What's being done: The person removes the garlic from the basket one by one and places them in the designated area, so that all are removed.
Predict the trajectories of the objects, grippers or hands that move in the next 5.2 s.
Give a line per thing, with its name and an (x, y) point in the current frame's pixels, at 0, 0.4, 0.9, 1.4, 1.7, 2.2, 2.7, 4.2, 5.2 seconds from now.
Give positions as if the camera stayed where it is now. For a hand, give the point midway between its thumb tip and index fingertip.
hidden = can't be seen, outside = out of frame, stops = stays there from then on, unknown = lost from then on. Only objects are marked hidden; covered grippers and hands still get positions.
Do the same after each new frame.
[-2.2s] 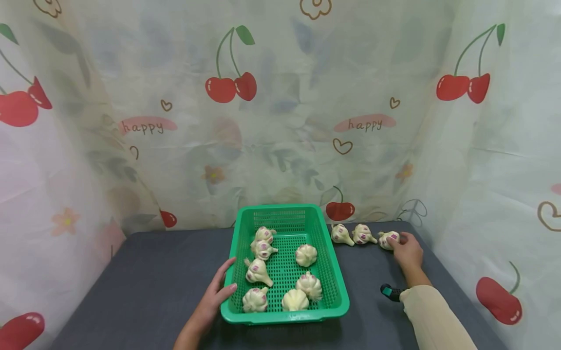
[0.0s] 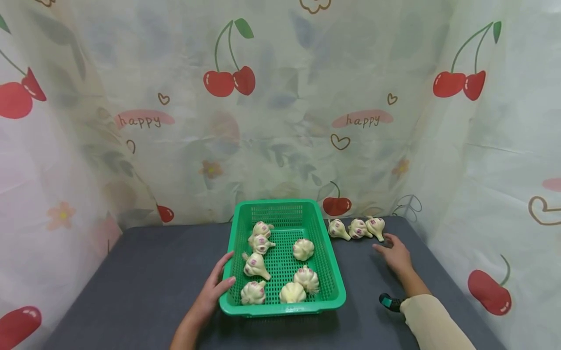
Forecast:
white garlic bulb with purple marks: (303, 250) (303, 250) (303, 250) (303, 250) (303, 250) (303, 250) (303, 250) (290, 260) (289, 238)
right hand: (376, 237) (367, 225) (349, 209) (327, 203) (313, 203) (298, 211) (288, 228) (285, 253) (287, 232)

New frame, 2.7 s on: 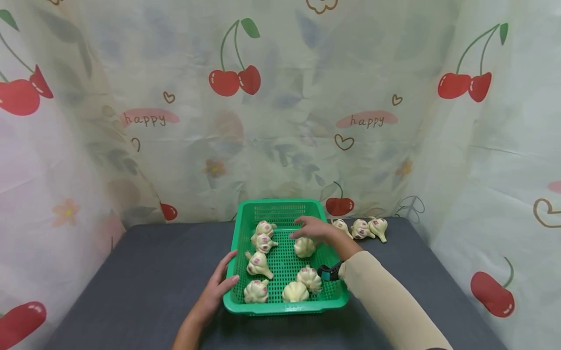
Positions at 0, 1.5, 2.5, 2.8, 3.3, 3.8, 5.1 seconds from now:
white garlic bulb with purple marks: (304, 247) (293, 259) (292, 237) (296, 227) (307, 212) (322, 208) (342, 231)
right hand: (291, 228) (288, 253) (290, 231) (294, 221) (306, 206) (320, 201) (343, 225)

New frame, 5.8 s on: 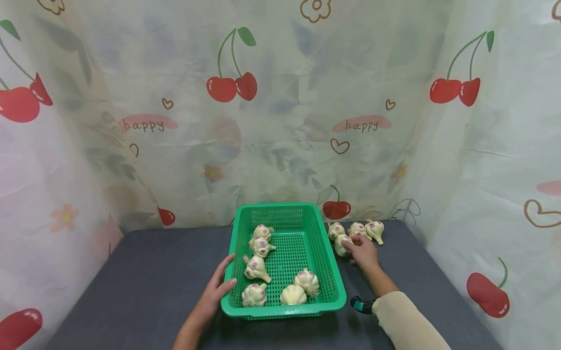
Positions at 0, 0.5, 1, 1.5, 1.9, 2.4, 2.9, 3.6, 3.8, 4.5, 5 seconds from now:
right hand: (344, 237) (343, 238) (346, 234) (347, 222) (341, 212) (327, 206) (310, 209) (292, 214) (286, 219) (269, 240) (258, 252)

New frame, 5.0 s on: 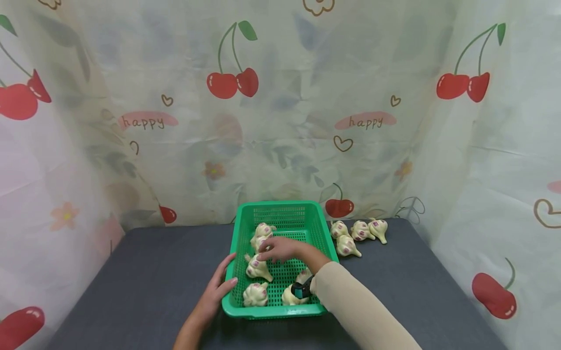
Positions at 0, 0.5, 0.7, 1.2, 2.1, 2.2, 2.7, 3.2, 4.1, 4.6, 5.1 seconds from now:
white garlic bulb with purple marks: (257, 266) (257, 270) (257, 271) (260, 268) (279, 247) (283, 243) (292, 228) (306, 222) (339, 221) (353, 227) (362, 233)
right hand: (260, 251) (257, 261) (254, 263) (257, 258) (274, 238) (276, 234) (287, 221) (302, 213) (334, 212) (348, 217) (356, 226)

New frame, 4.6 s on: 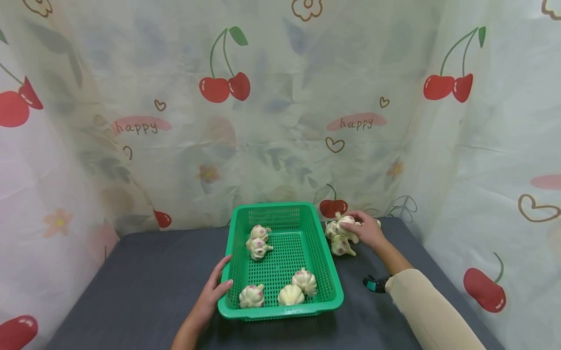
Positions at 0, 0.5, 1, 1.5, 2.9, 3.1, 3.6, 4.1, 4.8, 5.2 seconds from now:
white garlic bulb with purple marks: (346, 227) (355, 232) (360, 240) (360, 243) stops
right hand: (342, 217) (350, 225) (356, 232) (356, 236) (352, 216) (346, 211) (329, 204) (308, 202) (289, 207) (280, 215)

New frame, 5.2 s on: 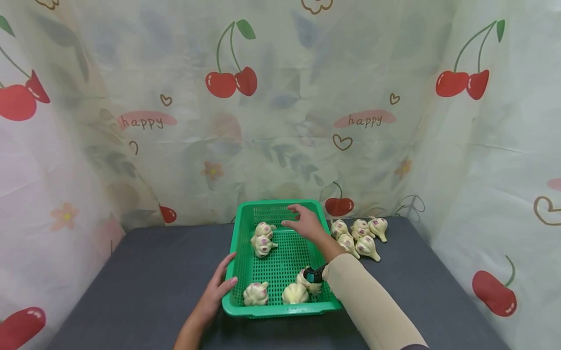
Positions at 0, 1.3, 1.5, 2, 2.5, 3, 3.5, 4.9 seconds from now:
white garlic bulb with purple marks: (263, 246) (261, 250) (261, 255) (263, 256) (269, 241) (283, 221) (296, 207) (343, 206)
right hand: (285, 213) (262, 243) (263, 249) (265, 250) (269, 235) (281, 215) (295, 203) (339, 198)

